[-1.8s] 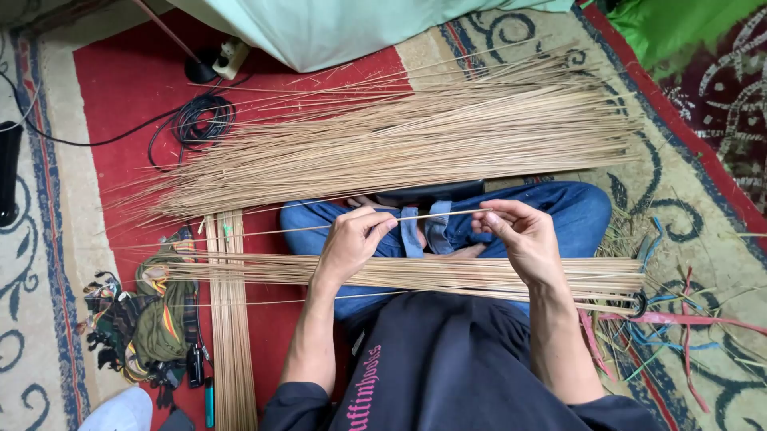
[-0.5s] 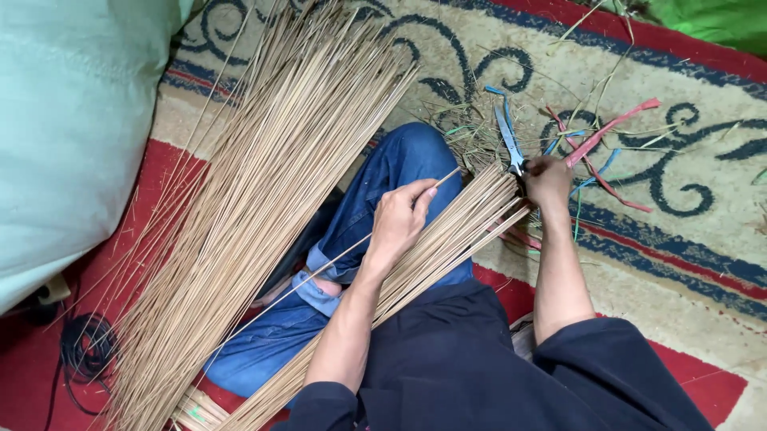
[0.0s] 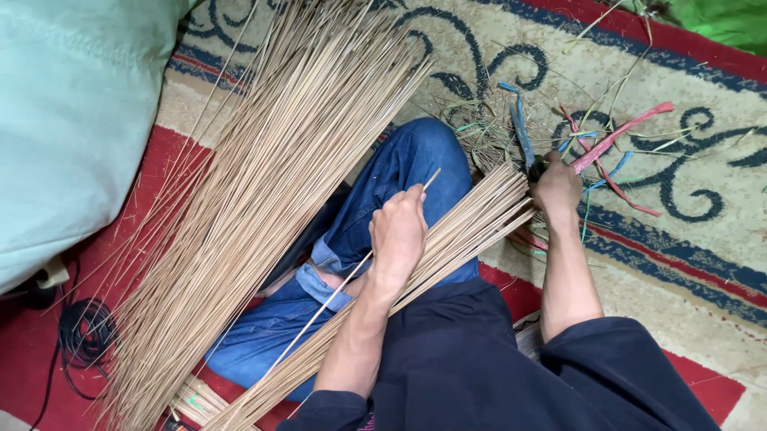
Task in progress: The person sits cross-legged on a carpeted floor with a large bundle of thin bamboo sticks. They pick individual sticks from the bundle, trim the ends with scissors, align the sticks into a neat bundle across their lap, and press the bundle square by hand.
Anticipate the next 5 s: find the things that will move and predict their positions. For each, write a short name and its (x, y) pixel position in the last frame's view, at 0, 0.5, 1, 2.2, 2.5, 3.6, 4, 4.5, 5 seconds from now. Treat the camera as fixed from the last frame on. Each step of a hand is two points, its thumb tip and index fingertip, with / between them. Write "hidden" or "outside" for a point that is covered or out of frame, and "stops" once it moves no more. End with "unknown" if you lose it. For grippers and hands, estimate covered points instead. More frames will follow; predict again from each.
black-handled scissors: (530, 160) (528, 139) (600, 129) (606, 146) (557, 149) (496, 190) (496, 189) (497, 189) (508, 186)
single thin bamboo stick: (314, 317) (296, 311) (298, 309) (341, 313) (336, 307) (318, 296) (320, 293) (318, 285) (319, 282)
left hand: (420, 197)/(424, 190) (406, 201)/(418, 193) (421, 193)/(429, 189) (516, 193)/(490, 183) (485, 169)/(478, 178) (458, 180)/(471, 178) (460, 181)/(474, 178) (458, 175)/(471, 172) (459, 173)/(472, 169)
right hand: (535, 188)/(545, 164) (530, 169)/(536, 132) (536, 149)/(616, 111) (548, 163)/(576, 141) (515, 162)/(540, 144) (497, 216)/(481, 194) (498, 214)/(482, 193) (485, 219)/(478, 193) (495, 210)/(494, 186)

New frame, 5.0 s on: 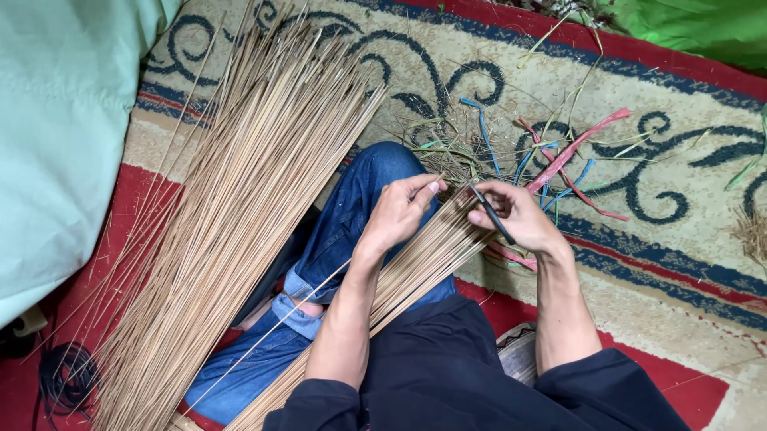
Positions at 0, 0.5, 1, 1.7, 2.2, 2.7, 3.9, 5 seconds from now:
black-handled scissors: (478, 196) (470, 206) (463, 206) (463, 209) (460, 208) (467, 210) (468, 208) (478, 206)
left hand: (430, 187)/(444, 181) (430, 195)/(445, 192) (427, 198)/(440, 196) (427, 202)/(442, 200) (424, 200)/(438, 199) (429, 202)/(442, 202) (434, 200)/(449, 199) (434, 195)/(447, 189)
right hand: (472, 219)/(470, 195) (471, 225)/(458, 208) (465, 228)/(452, 211) (467, 229)/(453, 215) (462, 236)/(451, 212) (467, 242)/(459, 217) (468, 243)/(462, 219) (483, 230)/(473, 211)

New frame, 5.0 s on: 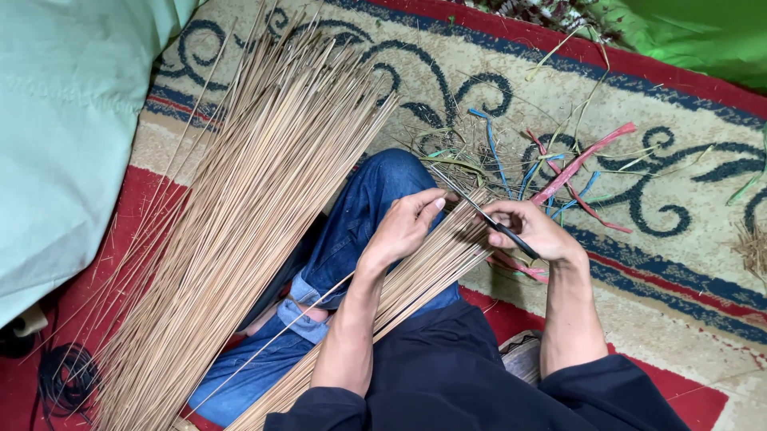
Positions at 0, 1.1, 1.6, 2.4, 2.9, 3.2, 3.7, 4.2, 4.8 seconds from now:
black-handled scissors: (483, 214) (474, 217) (483, 206) (472, 218) (474, 219) (489, 199) (455, 207) (441, 203) (437, 203)
single thin bamboo stick: (304, 312) (304, 315) (310, 321) (310, 320) (310, 319) (311, 320) (318, 324) (319, 330) (316, 331)
left hand: (440, 202)/(452, 197) (434, 209)/(451, 204) (434, 204)/(451, 199) (433, 209)/(449, 207) (434, 214)/(449, 210) (431, 210)/(447, 203) (428, 192)/(439, 186) (417, 188)/(426, 184) (417, 188)/(425, 185)
right hand: (487, 238)/(477, 219) (479, 241)/(466, 224) (479, 234)/(473, 213) (478, 243)/(465, 228) (479, 248)/(469, 229) (485, 224)/(482, 206) (454, 236)/(448, 213) (424, 231)/(443, 205) (419, 223)/(442, 202)

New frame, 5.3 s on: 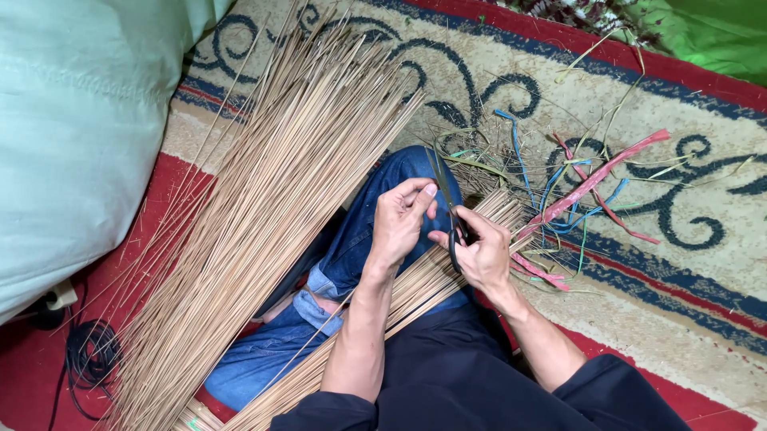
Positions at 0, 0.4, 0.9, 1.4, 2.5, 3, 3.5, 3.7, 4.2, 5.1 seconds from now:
black-handled scissors: (451, 208) (468, 210) (480, 230) (481, 236) (477, 245) (502, 222) (523, 183) (535, 182) (530, 180) (525, 175)
single thin bamboo stick: (324, 327) (324, 326) (296, 316) (291, 317) (259, 314) (276, 295) (289, 298) (293, 299) (293, 310) (300, 320)
left hand: (431, 188)/(441, 186) (434, 192)/(443, 190) (437, 213)/(445, 212) (436, 225)/(446, 223) (429, 236)/(436, 242) (434, 217)/(438, 227) (439, 211)/(452, 202) (438, 211)/(452, 203) (437, 223)/(448, 221) (348, 285)/(356, 285)
right hand: (432, 233)/(448, 216) (450, 225)/(461, 210) (485, 256)/(476, 235) (489, 259)/(474, 243) (481, 270)/(471, 254) (494, 245)/(496, 222) (508, 209)/(529, 182) (530, 200)/(539, 177) (537, 212)/(539, 188) (480, 192)/(477, 187)

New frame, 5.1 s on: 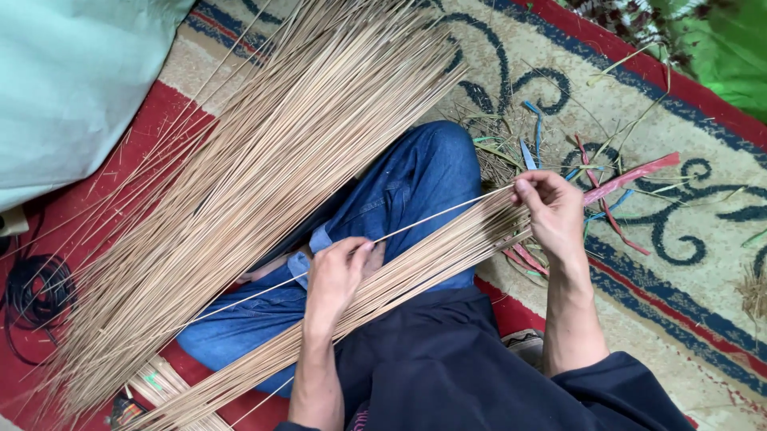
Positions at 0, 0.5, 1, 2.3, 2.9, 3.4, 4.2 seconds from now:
single thin bamboo stick: (306, 273) (293, 302) (288, 323) (288, 229) (289, 230) (293, 228) (312, 244)
left hand: (366, 247)/(372, 249) (351, 267)/(355, 262) (301, 315)/(307, 310) (211, 338)/(212, 311) (205, 345)/(211, 319) (202, 335)/(209, 317) (256, 299)/(265, 287)
right hand: (520, 183)/(518, 178) (359, 263)/(358, 258) (349, 285)/(349, 277) (290, 220)/(291, 216) (308, 203)/(309, 199) (326, 213)/(322, 208) (348, 232)/(342, 227)

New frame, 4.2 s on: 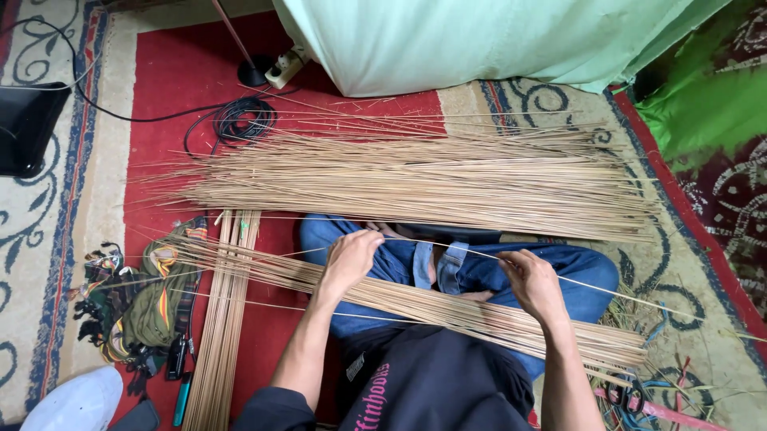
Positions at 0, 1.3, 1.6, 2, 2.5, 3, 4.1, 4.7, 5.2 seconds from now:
single thin bamboo stick: (461, 248) (446, 297) (442, 299) (444, 299) (441, 303) (443, 301) (465, 254) stops
left hand: (378, 240)/(385, 240) (423, 292)/(427, 293) (416, 294)/(419, 296) (413, 293)/(416, 293) (402, 295)/(402, 296) (401, 295)/(399, 296) (340, 252)/(354, 247) (333, 254)/(350, 241) (324, 262)/(346, 242)
right hand: (500, 265)/(495, 259) (487, 311)/(484, 306) (488, 315)/(486, 311) (495, 316)/(496, 313) (489, 318)/(497, 317) (491, 318)/(498, 316) (540, 301)/(536, 296) (544, 305)/(541, 300) (549, 303)/(545, 300)

